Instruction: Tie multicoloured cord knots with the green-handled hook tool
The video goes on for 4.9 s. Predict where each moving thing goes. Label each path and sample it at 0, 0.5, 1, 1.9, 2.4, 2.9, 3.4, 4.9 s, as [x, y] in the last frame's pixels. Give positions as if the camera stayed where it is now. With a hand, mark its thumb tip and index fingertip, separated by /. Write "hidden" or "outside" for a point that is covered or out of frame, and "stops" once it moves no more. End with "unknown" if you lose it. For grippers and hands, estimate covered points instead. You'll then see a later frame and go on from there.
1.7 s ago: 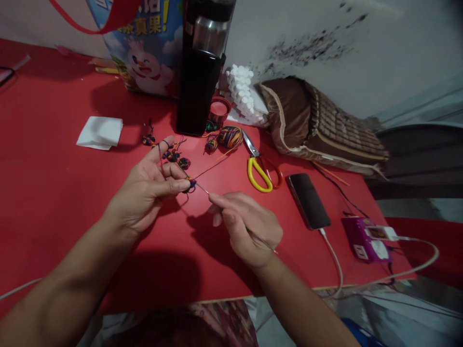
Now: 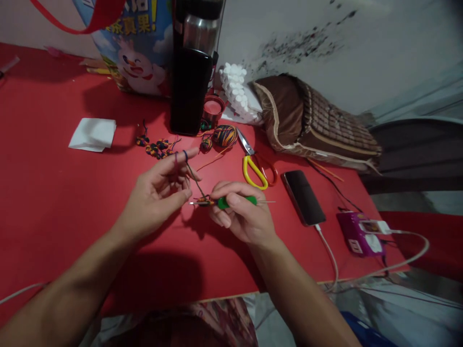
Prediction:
green-handled hook tool: [235, 201] [234, 206] [230, 196] [225, 220] [229, 207] [231, 204] stops
multicoloured cord knot piece: [205, 201] [207, 207] [206, 190] [202, 192] [198, 188] [196, 186] [194, 184] [186, 184]
left hand: [201, 187]/[199, 155] [191, 181]/[194, 190] [207, 190]/[198, 162] [208, 191]/[197, 168] [201, 185]/[190, 160] [198, 184]/[189, 159] [197, 183]/[187, 159] [186, 182]/[186, 162]
right hand: [223, 198]/[214, 197] [227, 198]/[216, 201] [226, 188]/[217, 183] [208, 200]/[200, 184] [212, 199]/[207, 178] [212, 200]/[212, 177] [215, 198]/[212, 187] [215, 199]/[210, 191]

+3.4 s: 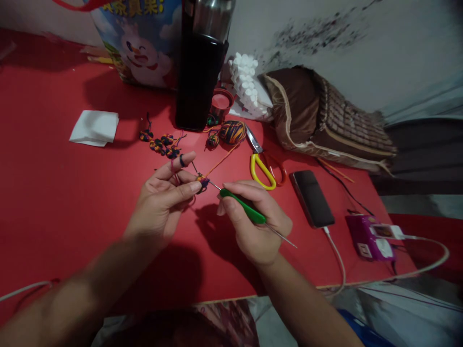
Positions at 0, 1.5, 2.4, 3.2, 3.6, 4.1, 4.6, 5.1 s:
green-handled hook tool: [243, 206] [246, 208] [247, 214] [248, 214] [248, 215] [250, 214] [251, 195] [241, 186]
multicoloured cord knot piece: [203, 183] [193, 183] [189, 188] [189, 189] [188, 191] [190, 188] [203, 189] [206, 184]
left hand: [206, 182]/[195, 155] [194, 181]/[193, 159] [194, 186]/[193, 171] [193, 186]/[195, 174] [193, 189]/[196, 178] [195, 187]/[196, 176] [212, 188]/[208, 172] [220, 189]/[210, 170]
right hand: [224, 198]/[222, 187] [224, 200]/[221, 191] [225, 206]/[220, 200] [224, 205]/[218, 202] [224, 208]/[218, 204] [227, 205]/[222, 203] [239, 190]/[236, 186] [234, 178]/[230, 177]

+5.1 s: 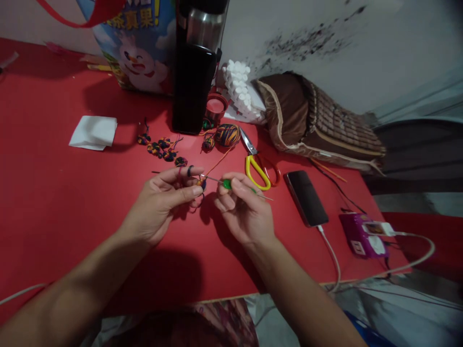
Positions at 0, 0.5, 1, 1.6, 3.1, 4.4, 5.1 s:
green-handled hook tool: [235, 186] [235, 189] [235, 188] [234, 206] [242, 190] [239, 202] [224, 205]
multicoloured cord knot piece: [201, 185] [201, 187] [201, 188] [204, 195] [201, 202] [192, 190] [203, 195]
left hand: [214, 189]/[205, 172] [211, 187]/[203, 174] [210, 189]/[202, 169] [210, 191]/[201, 177] [205, 198]/[210, 191] [206, 183]/[200, 188] [207, 191]/[205, 195]
right hand: [228, 179]/[225, 178] [229, 182]/[225, 181] [228, 182]/[225, 179] [224, 205]/[218, 200] [233, 177]/[218, 182] [219, 192]/[210, 179] [210, 195]/[205, 191]

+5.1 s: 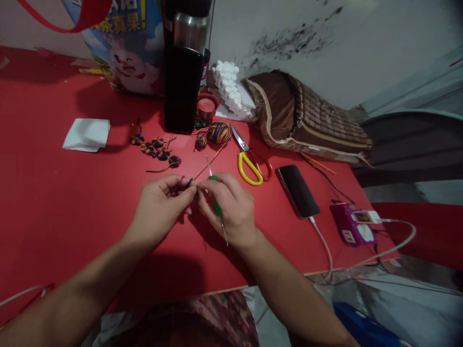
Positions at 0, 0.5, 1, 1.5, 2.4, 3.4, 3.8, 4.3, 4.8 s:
green-handled hook tool: [216, 200] [228, 195] [247, 182] [235, 201] [233, 199] [234, 199] [239, 198] [232, 198] [231, 198]
multicoloured cord knot piece: [195, 191] [201, 190] [187, 185] [184, 177] [189, 180] stops
left hand: [200, 187]/[197, 191] [205, 187]/[199, 185] [184, 183]/[188, 180] [188, 169]/[183, 164] [191, 175]/[190, 170] [194, 175]/[190, 168] [188, 176]/[187, 172] [191, 176]/[189, 172] [193, 178]/[190, 175]
right hand: [202, 190]/[197, 187] [208, 186]/[208, 190] [235, 172]/[225, 165] [219, 191]/[213, 188] [218, 190]/[213, 185] [218, 187]/[209, 188] [225, 183]/[216, 186] [216, 186]/[208, 187] [216, 184]/[207, 186]

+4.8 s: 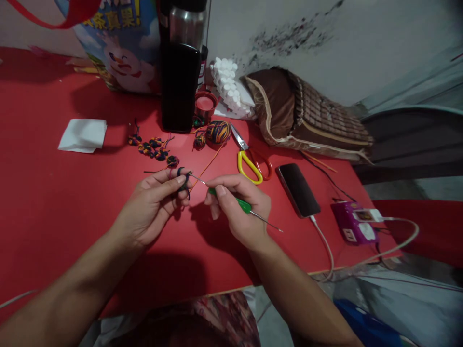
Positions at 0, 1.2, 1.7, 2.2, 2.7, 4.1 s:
left hand: [191, 178]/[188, 176] [196, 180]/[190, 167] [194, 181]/[188, 163] [197, 180]/[191, 170] [198, 179]/[189, 173] [194, 178]/[185, 171]

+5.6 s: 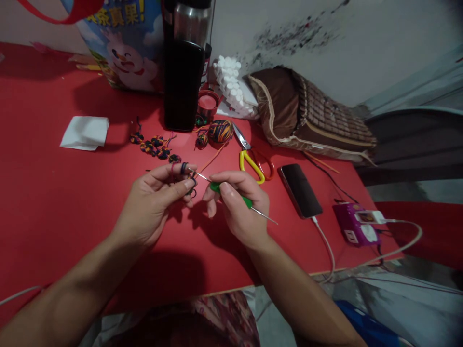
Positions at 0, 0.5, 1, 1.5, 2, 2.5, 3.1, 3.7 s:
green-handled hook tool: [231, 195] [226, 202] [223, 195] [215, 203] [218, 201] [226, 204] [236, 214] [230, 192]
multicoloured cord knot piece: [191, 183] [194, 186] [193, 185] [193, 188] [187, 185] [181, 186] [170, 197] [191, 187]
left hand: [205, 182]/[196, 168] [201, 185]/[193, 157] [201, 184]/[191, 152] [202, 183]/[187, 154] [196, 182]/[183, 146] [191, 182]/[187, 145] [179, 192]/[195, 170] [199, 187]/[194, 158]
right hand: [220, 184]/[212, 179] [211, 190]/[201, 185] [211, 183]/[203, 181] [201, 197]/[197, 182] [204, 196]/[199, 182] [207, 201]/[205, 185] [214, 212]/[202, 201] [220, 186]/[211, 179]

